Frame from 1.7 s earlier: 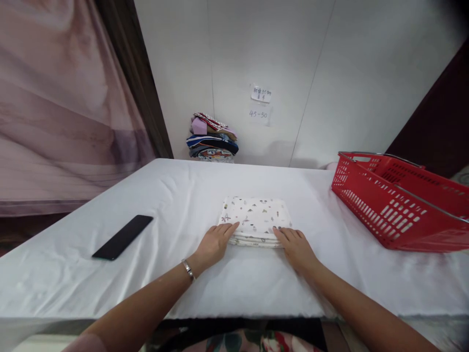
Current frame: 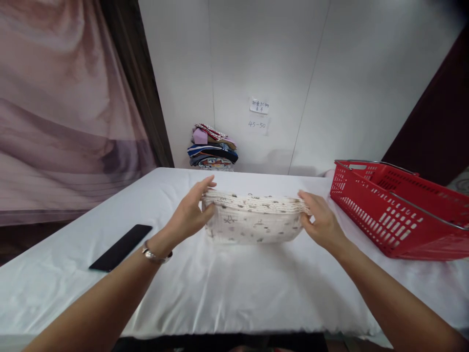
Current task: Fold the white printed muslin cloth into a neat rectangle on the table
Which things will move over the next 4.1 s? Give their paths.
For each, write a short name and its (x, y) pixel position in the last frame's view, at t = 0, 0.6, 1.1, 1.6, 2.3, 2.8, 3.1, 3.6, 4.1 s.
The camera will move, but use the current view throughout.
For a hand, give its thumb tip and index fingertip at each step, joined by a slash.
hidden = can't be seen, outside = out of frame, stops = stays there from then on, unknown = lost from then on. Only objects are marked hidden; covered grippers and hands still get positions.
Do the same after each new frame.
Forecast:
white printed muslin cloth: (254, 216) (253, 233) (253, 232) (252, 231) (251, 229) (251, 229) (251, 229) (255, 231) (255, 230)
left hand: (211, 204)/(213, 176) (226, 212)/(221, 205) (227, 207)/(222, 205) (238, 211)/(237, 202) (247, 220)/(243, 209) (237, 229)/(235, 219) (213, 226)/(216, 226) (216, 230)/(218, 228) (216, 234)/(219, 232)
right hand: (306, 212)/(300, 190) (278, 214)/(281, 206) (277, 209)/(279, 204) (266, 214)/(265, 203) (255, 222)/(258, 211) (262, 230)/(263, 220) (270, 227)/(267, 223) (229, 233)/(225, 235) (220, 234)/(224, 237)

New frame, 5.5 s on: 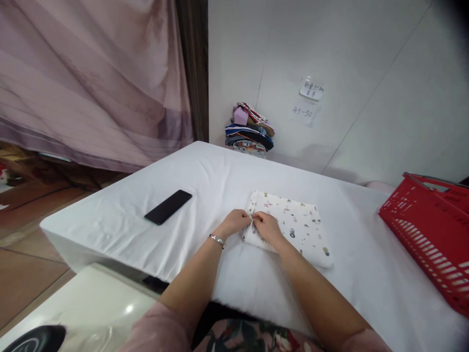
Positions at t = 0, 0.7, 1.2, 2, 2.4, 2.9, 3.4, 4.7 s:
left hand: (248, 222)/(248, 224) (250, 219)/(247, 222) (248, 214)/(247, 217) (251, 207)/(250, 211) (250, 208)/(249, 212) (249, 208)/(247, 211) (248, 218)/(244, 221) (251, 232)/(244, 238)
right hand: (255, 220)/(250, 219) (258, 221)/(252, 220) (258, 221)/(251, 217) (258, 223)/(250, 216) (260, 212)/(253, 207) (275, 217)/(270, 208) (308, 238)/(306, 229) (318, 239)/(317, 231)

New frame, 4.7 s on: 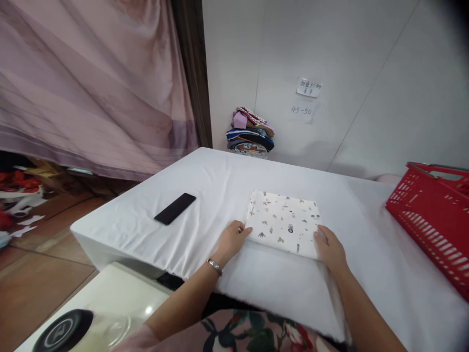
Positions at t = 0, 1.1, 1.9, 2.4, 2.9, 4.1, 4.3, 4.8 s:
white printed muslin cloth: (284, 223) (284, 222) (292, 229) (292, 228) (292, 227) (291, 227) (292, 228) (285, 229)
left hand: (250, 228)/(244, 234) (252, 208)/(250, 215) (260, 207)/(254, 208) (259, 207)/(253, 204) (257, 209)/(255, 207) (257, 208)/(255, 206) stops
right hand: (317, 233)/(317, 226) (312, 224)/(319, 215) (312, 209)/(320, 204) (298, 202)/(298, 194) (260, 201)/(255, 199) (256, 200)/(254, 200) (256, 200)/(254, 200) (287, 204)/(287, 196)

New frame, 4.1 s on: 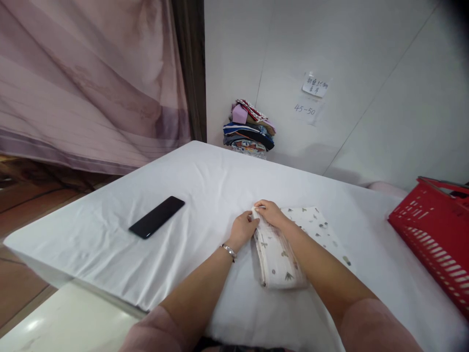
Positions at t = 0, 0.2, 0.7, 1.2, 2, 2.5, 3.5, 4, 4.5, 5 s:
white printed muslin cloth: (297, 244) (298, 246) (289, 245) (294, 246) (315, 246) (316, 245) (312, 247) (315, 244) stops
left hand: (257, 220)/(255, 215) (258, 217)/(254, 215) (256, 216)/(255, 215) (256, 212)/(252, 207) (280, 248)/(273, 251) (278, 246)/(272, 251) (276, 246)/(271, 252) (276, 244)/(271, 252) (278, 243)/(273, 243) (287, 232)/(278, 225)
right hand: (257, 209)/(254, 209) (257, 209)/(254, 209) (291, 216)/(291, 206) (323, 220)/(328, 212) (328, 211)/(328, 201) (304, 221)/(299, 213) (299, 200)/(298, 197) (290, 214)/(291, 208) (320, 278)/(314, 263) (339, 268)/(348, 249)

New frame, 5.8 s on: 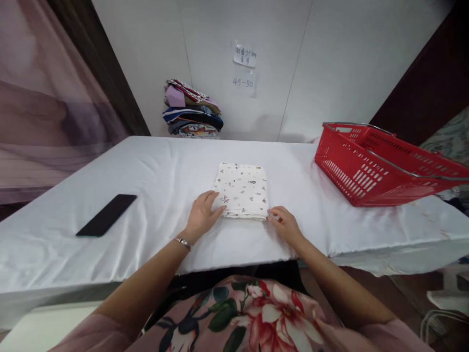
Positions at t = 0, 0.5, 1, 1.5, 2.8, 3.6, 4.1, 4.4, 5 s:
left hand: (223, 207)/(219, 194) (222, 215)/(227, 205) (218, 214)/(225, 204) (225, 210)/(227, 198) (225, 204)/(226, 195) (221, 196)/(223, 191) (215, 197)/(214, 202) (214, 200)/(214, 199) (213, 198)/(215, 195)
right hand: (271, 218)/(267, 213) (266, 219)/(265, 215) (265, 220)/(262, 214) (255, 218)/(252, 209) (257, 168)/(263, 167) (261, 184)/(261, 179) (250, 211)/(245, 202) stops

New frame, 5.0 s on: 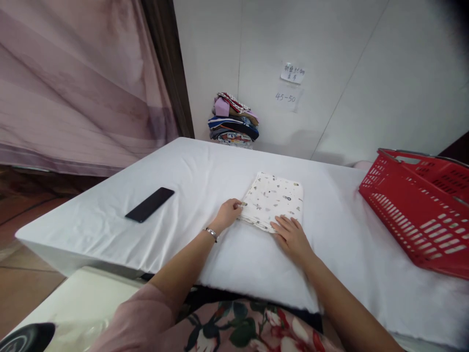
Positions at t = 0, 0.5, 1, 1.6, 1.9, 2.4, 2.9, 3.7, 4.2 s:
left hand: (240, 209)/(242, 206) (238, 211)/(241, 206) (238, 210)/(241, 206) (239, 211)/(242, 207) (239, 211)/(243, 209) (240, 210)/(243, 208) (234, 209)/(238, 205) (236, 206)/(236, 217) (240, 211)/(239, 211)
right hand: (278, 234)/(270, 225) (274, 232)/(267, 224) (246, 205)/(248, 194) (245, 201)/(246, 190) (255, 183)/(260, 175) (255, 191)/(257, 185) (246, 221)/(241, 212) (246, 211)/(244, 210) (248, 209)/(246, 208)

